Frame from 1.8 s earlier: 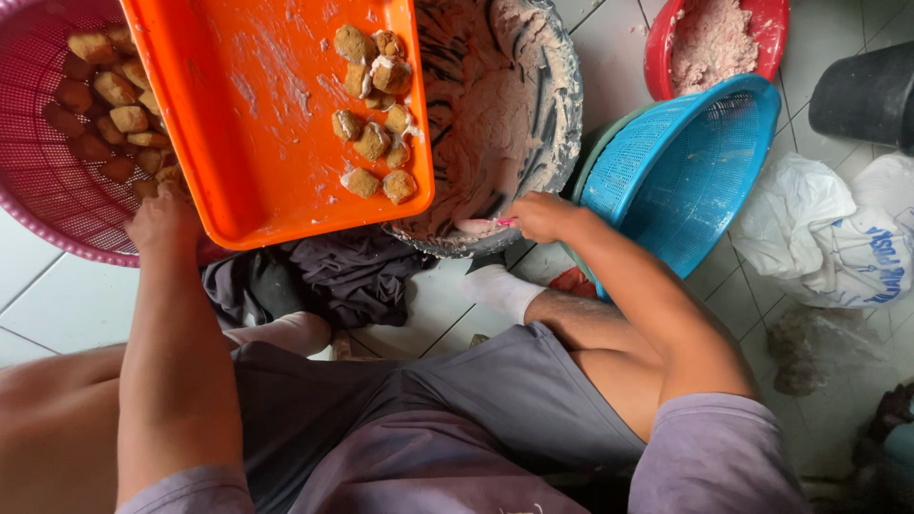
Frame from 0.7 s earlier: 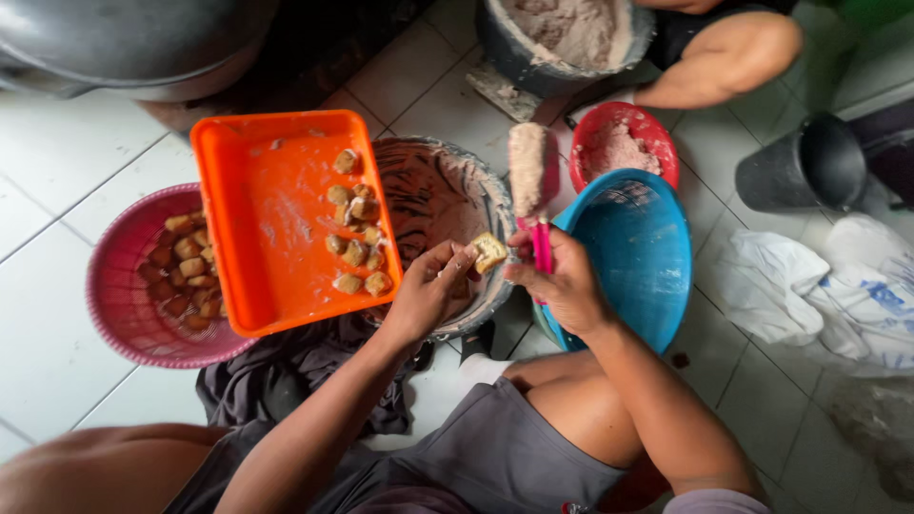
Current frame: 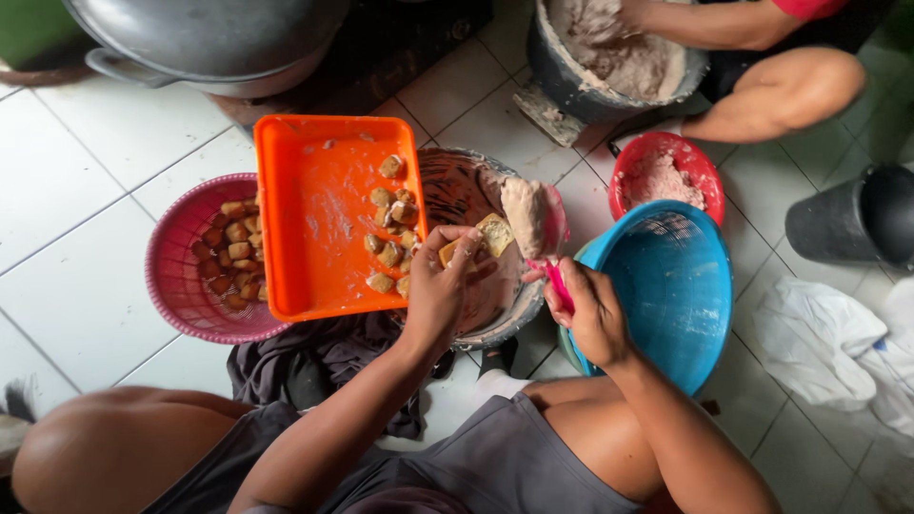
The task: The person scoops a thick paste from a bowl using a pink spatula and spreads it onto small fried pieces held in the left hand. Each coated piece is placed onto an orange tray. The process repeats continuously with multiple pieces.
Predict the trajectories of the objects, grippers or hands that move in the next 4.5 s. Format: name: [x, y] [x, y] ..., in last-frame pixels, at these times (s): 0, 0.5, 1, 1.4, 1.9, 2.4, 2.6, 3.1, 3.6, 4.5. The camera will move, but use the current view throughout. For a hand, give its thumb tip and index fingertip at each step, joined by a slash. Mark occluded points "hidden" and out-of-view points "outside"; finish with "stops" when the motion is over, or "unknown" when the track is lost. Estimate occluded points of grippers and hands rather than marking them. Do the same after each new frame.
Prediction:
pink spatula: [540, 236] [540, 231] [542, 241] [528, 265] [566, 236] [567, 245] [578, 234] [561, 225] [517, 218] [540, 202]
fried tofu piece: [478, 241] [478, 245] [480, 257] [472, 259] [377, 254] [395, 181] stops
fried tofu piece: hidden hidden hidden hidden hidden hidden hidden hidden [408, 224] [509, 257]
left hand: [473, 235]/[479, 240] [477, 257]/[475, 198] [495, 286]/[492, 215] [488, 282]/[480, 239] [390, 259]/[376, 246] [367, 200]/[338, 175] [205, 240]/[192, 233] [236, 277]/[224, 276] [417, 232]/[404, 218] [496, 261]/[500, 264]
right hand: [567, 263]/[528, 276] [566, 262]/[565, 252] [571, 268]/[584, 253] [559, 276]/[572, 267] [596, 262]/[567, 287] [593, 274]/[567, 296] [602, 265]/[576, 287] [585, 256]/[558, 274] [507, 282]/[514, 280] [526, 262]/[523, 253]

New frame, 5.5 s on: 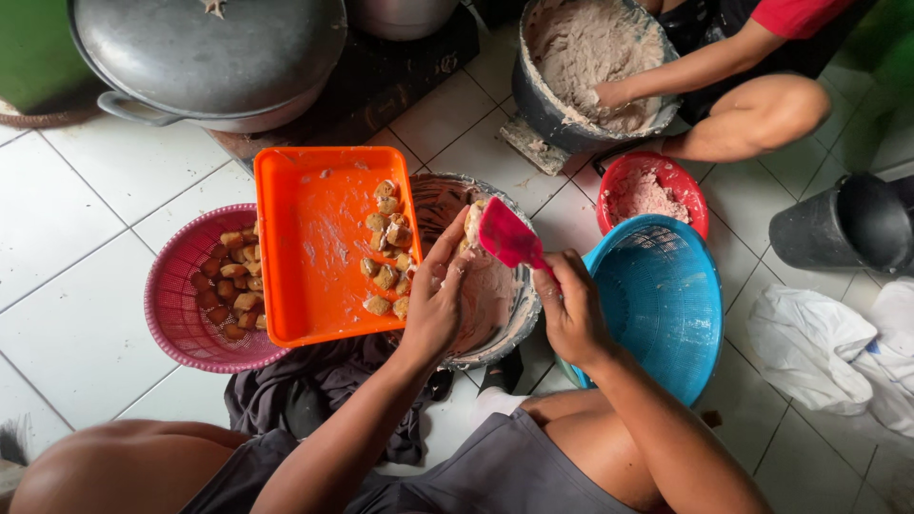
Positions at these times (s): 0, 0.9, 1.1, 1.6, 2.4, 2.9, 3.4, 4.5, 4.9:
pink spatula: [514, 240] [478, 265] [507, 249] [518, 248] [517, 326] [477, 372] [507, 346] [527, 234] [561, 224]
fried tofu piece: [473, 228] [444, 217] [456, 243] [376, 272] hidden hidden [380, 219] stops
fried tofu piece: hidden hidden hidden hidden hidden hidden hidden [530, 275] [549, 279]
left hand: [468, 256]/[468, 214] [440, 233]/[451, 196] [462, 262]/[457, 220] [389, 275]/[378, 265] [268, 349]/[237, 345] [280, 360]/[254, 359] [272, 354]/[258, 355] [508, 289]/[505, 274] [514, 287]/[517, 284]
right hand: [538, 273]/[535, 263] [524, 283]/[532, 265] [533, 280]/[527, 275] [555, 285]/[537, 300] [535, 328]/[538, 332] [504, 372]/[488, 366] [537, 358]/[533, 369] [507, 298]/[520, 290] [542, 284]/[544, 278]

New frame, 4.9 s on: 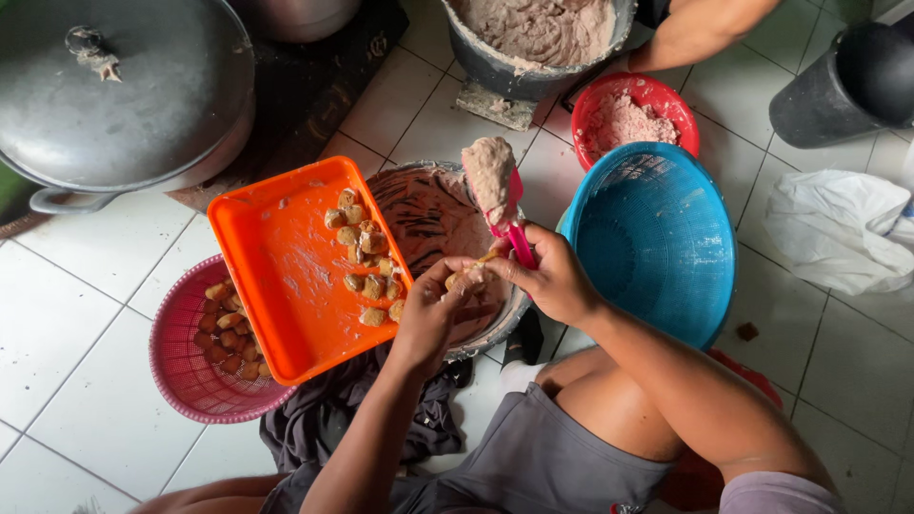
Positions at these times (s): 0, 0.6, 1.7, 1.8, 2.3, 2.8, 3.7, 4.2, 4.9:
pink spatula: [498, 194] [471, 232] [436, 263] [437, 265] [451, 283] [483, 270] [495, 249] [474, 225] [485, 223]
fried tofu piece: [474, 271] [415, 253] [377, 269] [374, 272] [338, 279] [313, 193] stops
fried tofu piece: hidden hidden hidden hidden hidden hidden hidden [428, 294] [478, 285]
left hand: [466, 272]/[472, 266] [411, 266]/[418, 217] [387, 275]/[370, 253] [389, 279]/[370, 263] [355, 288]/[339, 280] [317, 225]/[286, 217] [251, 370]/[240, 370] [415, 292]/[423, 281] [478, 301]/[468, 276]
right hand: [492, 263]/[495, 255] [502, 260]/[494, 247] [481, 282]/[478, 264] [480, 290]/[471, 289] [496, 304]/[484, 311] [517, 292]/[502, 313] [524, 271]/[506, 301] [478, 294]/[478, 288] [490, 290]/[487, 269]

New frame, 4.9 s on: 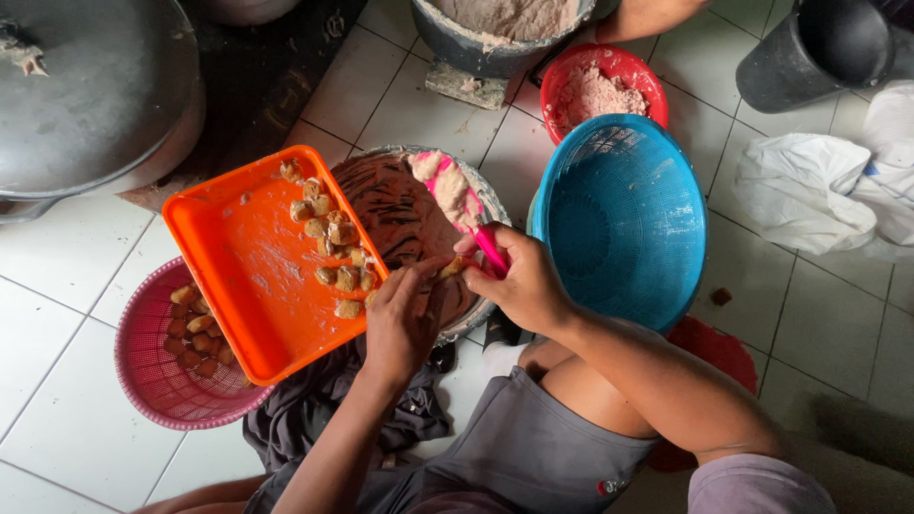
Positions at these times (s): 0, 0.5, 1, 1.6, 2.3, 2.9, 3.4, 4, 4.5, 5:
pink spatula: [460, 203] [450, 210] [460, 212] [451, 224] [458, 254] [469, 197] [506, 204] [501, 256] [496, 331] [469, 323]
fried tofu piece: [454, 267] [418, 282] [401, 236] [401, 269] [385, 266] [292, 254] hidden hidden hidden hidden
left hand: [454, 283]/[443, 257] [429, 274]/[430, 268] [406, 245]/[404, 245] [405, 277]/[399, 221] [406, 275]/[394, 245] [316, 260]/[296, 249] [281, 196]/[245, 190] [305, 380]/[293, 369] [296, 381]/[286, 389] [246, 369]/[242, 365]
right hand: [467, 272]/[463, 250] [457, 274]/[455, 256] [478, 252]/[465, 272] [469, 258]/[466, 259] [487, 262]/[497, 248] [502, 240]/[490, 257] [528, 243]/[511, 264] [526, 259]/[530, 254] [525, 319]/[513, 319] [503, 319]/[510, 331]

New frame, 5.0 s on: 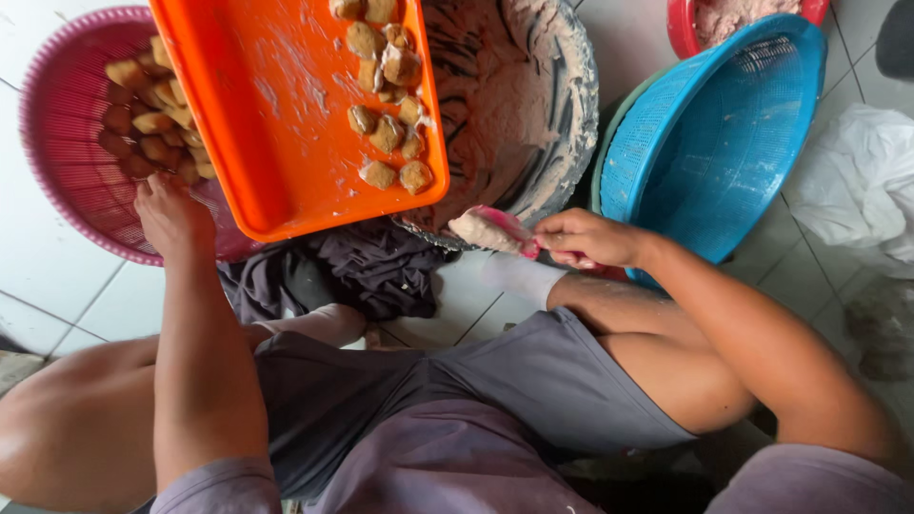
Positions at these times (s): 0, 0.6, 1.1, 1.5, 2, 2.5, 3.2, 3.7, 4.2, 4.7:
pink spatula: [498, 231] [627, 104] [630, 99] [623, 94] [616, 133] [616, 119] [658, 164] [641, 162] [603, 165] [672, 108]
fried tofu piece: hidden [518, 171] [556, 175] [538, 174] [504, 95] [531, 118] [571, 142] [539, 108] [535, 119] [396, 87]
left hand: [180, 192]/[174, 186] [518, 181]/[532, 151] [587, 211]/[571, 168] [545, 179]/[552, 171] [538, 106]/[531, 106] [565, 131]/[532, 121] [610, 211]/[593, 73] [605, 156]/[593, 102] [597, 154]/[616, 111] [408, 85]/[413, 76]
right hand: [542, 241]/[543, 255] [583, 213]/[580, 174] [601, 191]/[589, 181] [604, 183]/[594, 190] [652, 185]/[604, 203] [640, 195]/[599, 186] [692, 194]/[718, 174] [689, 194]/[715, 175] [647, 216]/[641, 194] [694, 163]/[644, 187]

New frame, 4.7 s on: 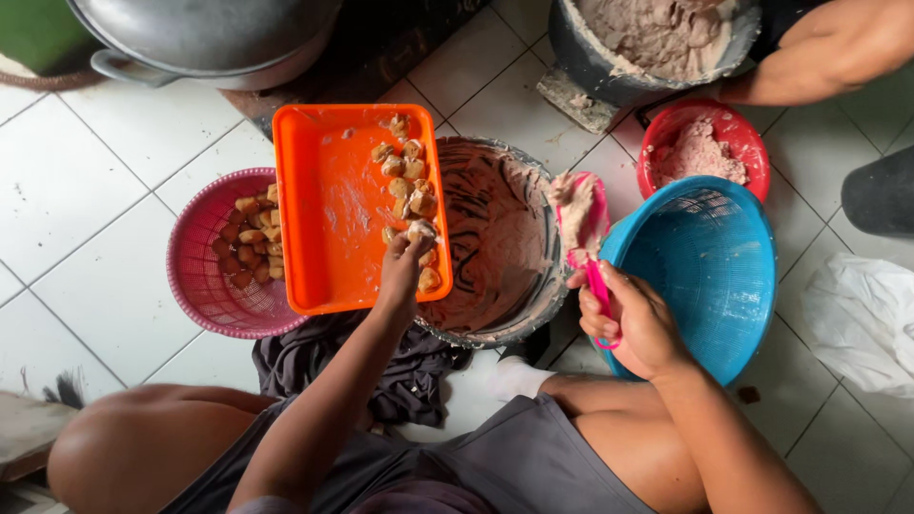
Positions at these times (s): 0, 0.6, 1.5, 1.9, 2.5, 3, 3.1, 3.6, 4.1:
pink spatula: [583, 228] [583, 247] [561, 225] [543, 227] [578, 229] [581, 231] [573, 236] [544, 240] [560, 238]
fried tofu piece: [418, 233] [388, 146] stops
fried tofu piece: hidden hidden hidden [362, 238] [544, 298] [531, 275] [513, 259] [530, 255] [527, 255]
left hand: [420, 227]/[426, 223] [266, 203]/[259, 196] [261, 302]/[253, 300] [364, 229]/[364, 227] [526, 305]/[541, 300] [509, 272]/[515, 283] [499, 253]/[503, 265] [517, 264]/[532, 230] [528, 289]/[530, 219]
right hand: [608, 264]/[577, 284] [610, 280]/[581, 303] [584, 258]/[556, 276] [539, 296]/[535, 293] [554, 304]/[562, 293] [558, 296]/[558, 292] [568, 291]/[553, 296] [568, 285]/[553, 279] [582, 277]/[579, 269]

